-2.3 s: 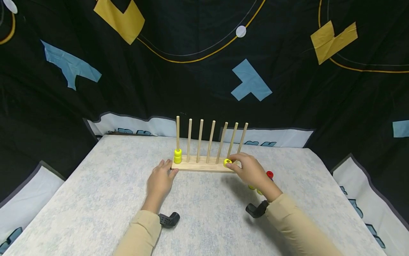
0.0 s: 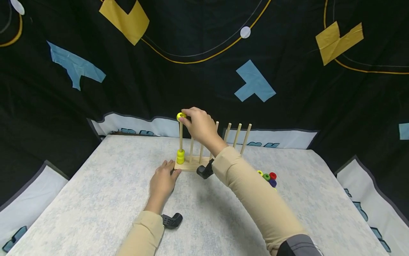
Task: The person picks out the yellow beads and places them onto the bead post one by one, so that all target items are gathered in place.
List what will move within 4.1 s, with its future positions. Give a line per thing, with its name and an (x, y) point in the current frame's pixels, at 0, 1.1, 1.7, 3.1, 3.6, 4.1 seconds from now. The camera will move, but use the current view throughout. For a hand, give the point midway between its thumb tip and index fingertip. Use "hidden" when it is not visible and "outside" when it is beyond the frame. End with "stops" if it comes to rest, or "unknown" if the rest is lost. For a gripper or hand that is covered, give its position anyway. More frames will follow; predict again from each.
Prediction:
yellow bead: (181, 117) (181, 149) stops
right hand: (176, 116) (181, 120) (186, 130) (254, 160) (254, 170) (253, 170)

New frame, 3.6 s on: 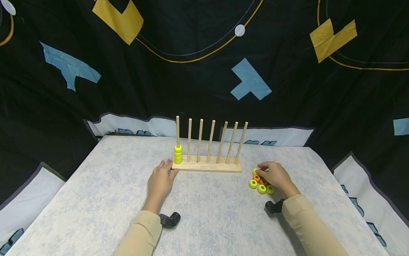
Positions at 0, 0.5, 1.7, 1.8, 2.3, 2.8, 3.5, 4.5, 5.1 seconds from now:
yellow bead: (256, 171) (256, 170) (225, 160) (220, 159) (192, 150) (181, 128) (177, 115) (177, 120) (176, 126)
right hand: (251, 168) (250, 169) (218, 159) (213, 159) (186, 150) (174, 128) (171, 113) (172, 119) (173, 120)

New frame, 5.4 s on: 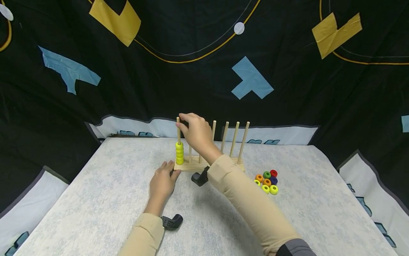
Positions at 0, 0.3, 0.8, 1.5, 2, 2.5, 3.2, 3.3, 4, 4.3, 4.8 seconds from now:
yellow bead: (273, 190) (273, 190) (273, 190) (273, 190) (273, 190) (274, 189) (275, 189) (275, 189) (261, 180) (253, 177) (231, 168)
right hand: (173, 120) (176, 121) (189, 137) (234, 159) (266, 176) (268, 188) (267, 188) (267, 187) (255, 179) (247, 175) (225, 167)

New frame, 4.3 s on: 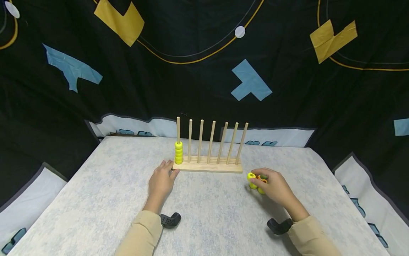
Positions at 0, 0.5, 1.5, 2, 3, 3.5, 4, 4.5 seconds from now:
yellow bead: (251, 176) (229, 167) (185, 138) (179, 118) (178, 119) (179, 140) stops
right hand: (245, 175) (223, 167) (180, 138) (174, 117) (173, 120) (173, 121) (175, 116) (183, 135)

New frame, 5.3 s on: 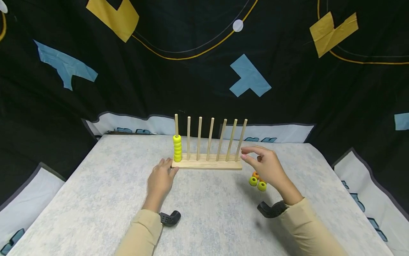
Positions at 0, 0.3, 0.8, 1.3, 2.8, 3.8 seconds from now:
yellow bead: (253, 181) (253, 181) (252, 181) (253, 182) (197, 149) (176, 113)
right hand: (235, 153) (245, 166) (246, 180) (244, 181) (190, 150) (169, 112)

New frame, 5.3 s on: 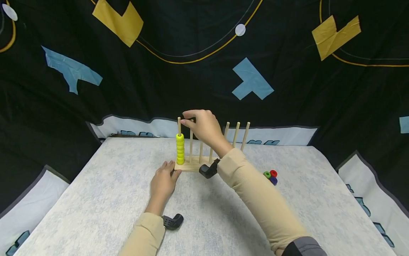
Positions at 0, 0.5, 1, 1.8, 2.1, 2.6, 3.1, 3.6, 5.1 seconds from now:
yellow bead: hidden hidden (266, 189) (265, 188) (265, 188) (264, 188) (250, 179) (222, 173) (184, 116)
right hand: (178, 119) (205, 127) (231, 150) (260, 186) (260, 187) (257, 186) (243, 179) (217, 172) (180, 115)

